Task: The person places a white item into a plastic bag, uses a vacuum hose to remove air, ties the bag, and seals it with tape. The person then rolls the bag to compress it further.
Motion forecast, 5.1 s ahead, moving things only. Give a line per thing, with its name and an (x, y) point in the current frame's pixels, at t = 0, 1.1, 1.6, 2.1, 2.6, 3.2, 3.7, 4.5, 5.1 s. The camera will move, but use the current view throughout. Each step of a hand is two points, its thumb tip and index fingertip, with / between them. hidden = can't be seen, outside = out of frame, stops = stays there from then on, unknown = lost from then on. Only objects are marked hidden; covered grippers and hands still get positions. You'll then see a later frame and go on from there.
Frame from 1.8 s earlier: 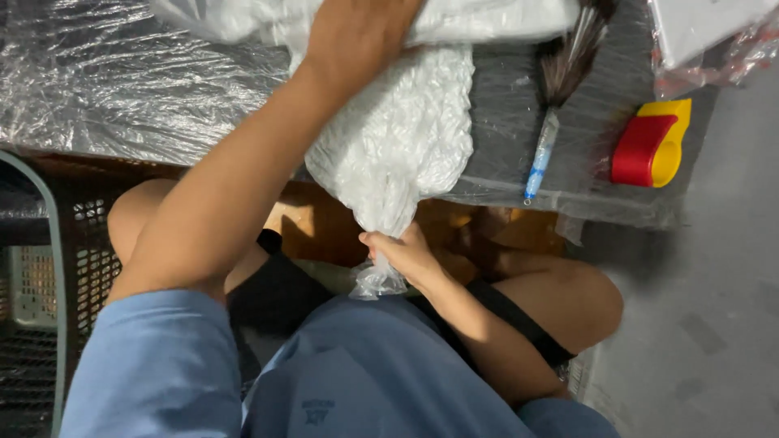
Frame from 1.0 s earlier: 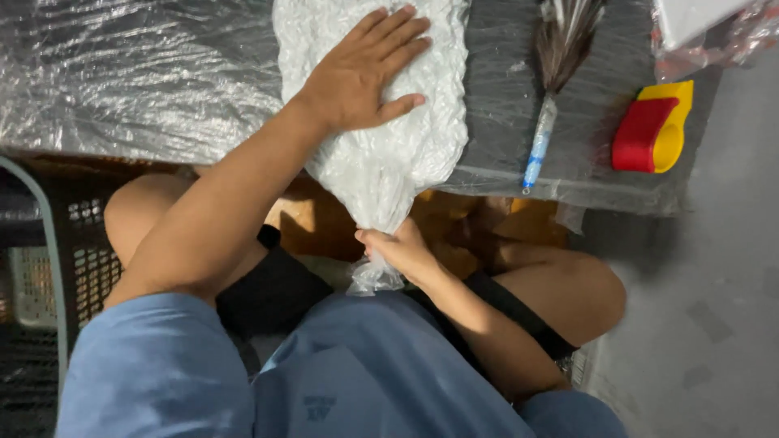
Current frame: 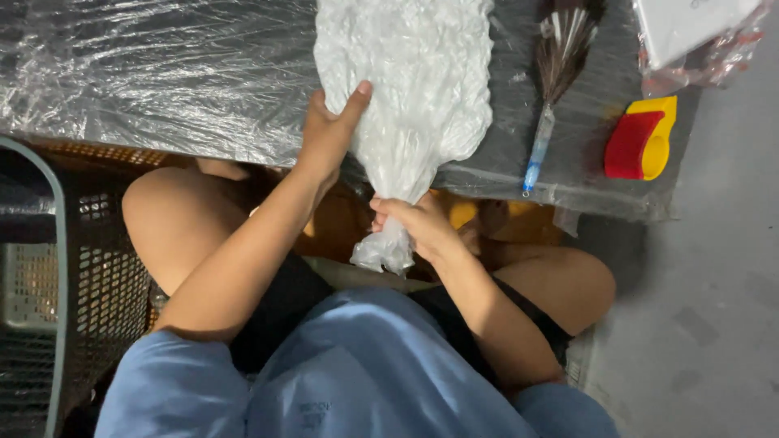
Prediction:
plastic bag with white item inside: (404, 73) (388, 63) (374, 59) (362, 91) (376, 82) (405, 94) (416, 87) (427, 63) (425, 58)
ribbed vacuum hose with white nozzle: hidden (368, 238) (363, 234) (360, 244) (362, 247) (299, 270) (327, 233) (338, 185) (337, 182)
left hand: (368, 78)/(347, 93) (327, 227)/(380, 246) (342, 238)/(362, 251) (339, 260)/(354, 268) (339, 267)/(354, 275) (245, 322)/(306, 287) (298, 229)/(307, 228) (435, 179)/(429, 166) (222, 285)/(227, 271)
right hand: (370, 202)/(376, 205) (347, 134)/(348, 149) (339, 116)/(330, 129) (332, 116)/(317, 141) (344, 122)/(342, 121) (374, 103)/(381, 137) (398, 157)/(417, 146) (428, 162)/(451, 166) (447, 164)/(458, 162)

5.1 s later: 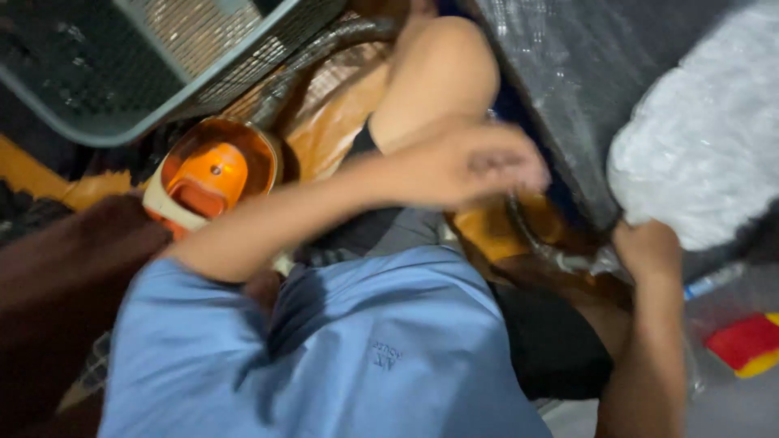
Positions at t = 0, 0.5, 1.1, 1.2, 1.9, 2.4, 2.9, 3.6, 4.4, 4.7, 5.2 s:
plastic bag with white item inside: (712, 134) (668, 159) (726, 131) (723, 132) (726, 132) (713, 138) (738, 153) outside (765, 131) outside (716, 90)
left hand: (519, 178)/(528, 170) (216, 240)/(202, 239) (233, 225)/(225, 214) (232, 232)/(216, 221) (234, 229)/(215, 212) outside outside/(700, 80) outside outside outside (748, 194)/outside
right hand: (627, 224)/(625, 228) (626, 219)/(628, 229) (622, 222)/(616, 219) (621, 219)/(613, 220) (621, 216)/(609, 237) (614, 222)/(610, 241) (630, 240)/(622, 247) (656, 222)/(664, 222) (631, 202)/(628, 188) (634, 215)/(639, 219) (609, 208)/(613, 226)

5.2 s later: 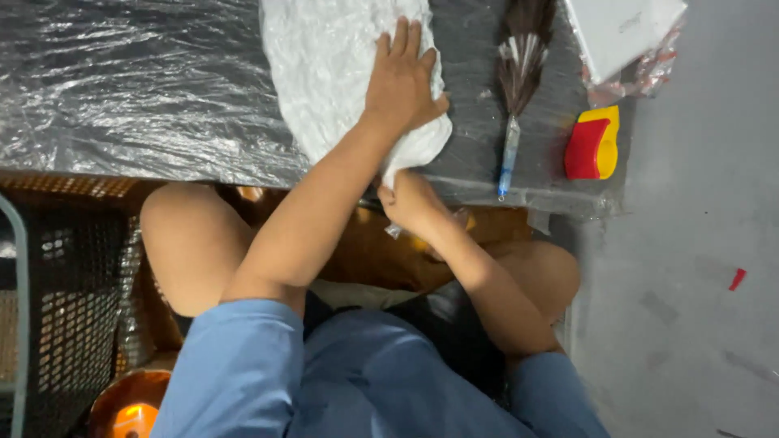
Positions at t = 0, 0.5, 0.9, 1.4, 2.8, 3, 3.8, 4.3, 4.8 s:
plastic bag with white item inside: (351, 67) (367, 77) (384, 78) (386, 81) (440, 138) (399, 81) (418, 94) (430, 86) (443, 108)
left hand: (448, 96)/(431, 50) (302, 52)/(272, 67) (329, 36)/(297, 44) (466, 161)/(437, 65) (538, 63)/(510, 40) (518, 131)/(514, 57) (415, 184)/(412, 184) (414, 196)/(408, 192) (412, 196)/(417, 199)
right hand: (389, 187)/(404, 195) (384, 181)/(393, 190) (408, 177)/(422, 189) (394, 186)/(410, 189) (394, 180)/(391, 214) (406, 170)/(402, 188) (406, 186)/(400, 187) (397, 248)/(404, 237) outside

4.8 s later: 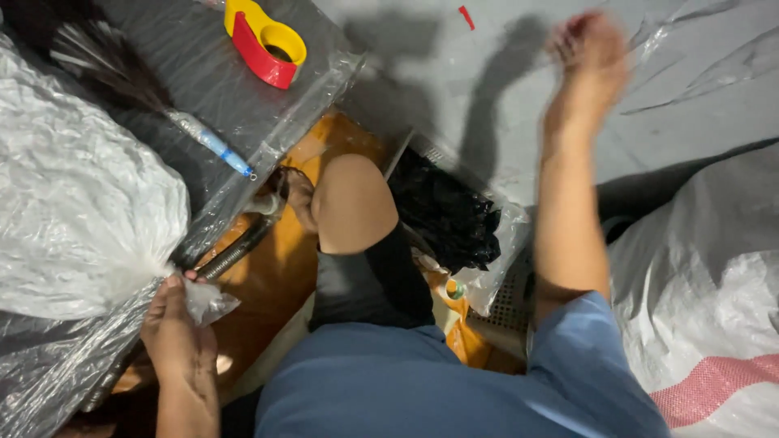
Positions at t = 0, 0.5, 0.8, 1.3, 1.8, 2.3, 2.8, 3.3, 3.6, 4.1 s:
plastic bag with white item inside: (73, 201) (71, 201) (51, 198) (63, 221) (51, 235) (53, 234) (65, 234) (71, 234) (72, 236) (92, 242)
strip of clear tape: (657, 36) (683, 16) (504, 106) (192, 196) (147, 296) (166, 288) (176, 290) (185, 288) (185, 281) (205, 293)
left hand: (174, 278)/(180, 275) (178, 277)/(186, 278) (178, 278)/(177, 281) (174, 272)/(191, 262) (120, 303)/(181, 275) (125, 294)/(184, 272) (150, 290)/(179, 285) (156, 289)/(174, 287) (155, 290)/(174, 290) (180, 310)/(200, 310)
right hand: (591, 29)/(577, 34) outside (514, 101)/(519, 82) (273, 207)/(250, 191) (204, 265)/(171, 274) (220, 267)/(192, 269) (234, 260)/(179, 246) (242, 269)/(208, 252) (231, 245)/(228, 239) (239, 266)/(233, 265)

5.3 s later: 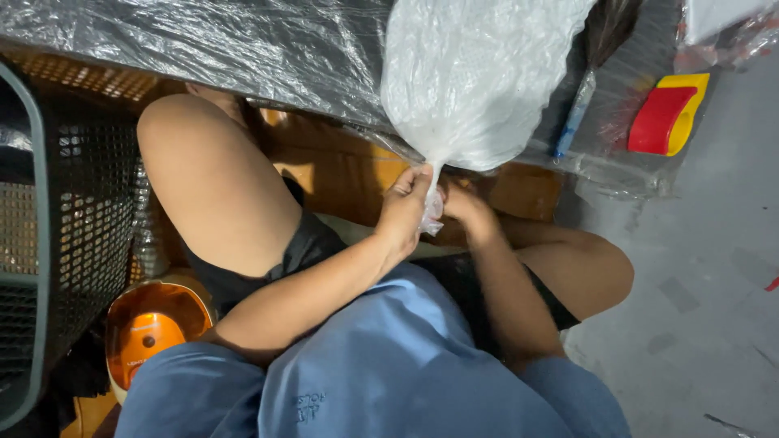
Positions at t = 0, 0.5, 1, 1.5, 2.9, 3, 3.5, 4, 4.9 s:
plastic bag with white item inside: (477, 71) (485, 64) (479, 70) (484, 90) stops
strip of clear tape: (436, 174) (433, 176) (428, 179) (483, 196) (484, 195) (487, 195) (482, 192) (479, 194) (431, 176)
left hand: (427, 169)/(434, 173) (437, 176)/(439, 169) (429, 172)/(437, 167) (452, 186)/(459, 175) (451, 183)/(450, 180) (451, 183)/(450, 180) (450, 182)/(450, 181) (452, 180)/(454, 183) (445, 179)/(445, 196)
right hand: (417, 200)/(414, 198) (365, 141)/(372, 131) (424, 197)/(426, 197) (514, 212)/(513, 212) (522, 210)/(519, 202) (524, 209)/(519, 202) (517, 202)/(520, 205) (506, 214)/(501, 199) (405, 163)/(385, 163)

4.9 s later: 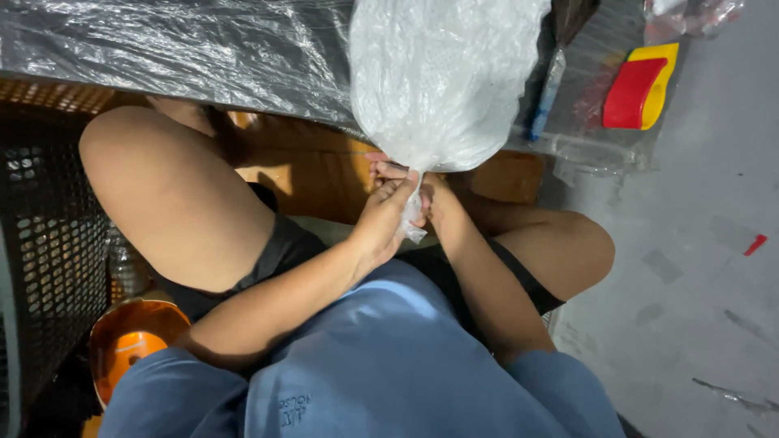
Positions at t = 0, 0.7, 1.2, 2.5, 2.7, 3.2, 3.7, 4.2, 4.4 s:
plastic bag with white item inside: (444, 73) (443, 67) (452, 40) outside outside outside outside outside outside
strip of clear tape: (404, 169) (384, 162) hidden hidden hidden hidden hidden hidden hidden
left hand: (417, 172)/(419, 189) (415, 174)/(419, 179) (410, 189)/(411, 171) (478, 190)/(492, 165) (441, 169)/(506, 142) (456, 103)/(502, 76) (453, 113)/(482, 38) (470, 85)/(455, 45) (488, 56)/(456, 15)
right hand: (376, 159)/(357, 159) (402, 203)/(408, 190) (397, 169)/(394, 159) (478, 178)/(491, 165) (488, 165)/(505, 149) (471, 161)/(507, 122) (453, 115)/(497, 61) (459, 84)/(483, 37) (466, 67)/(482, 36)

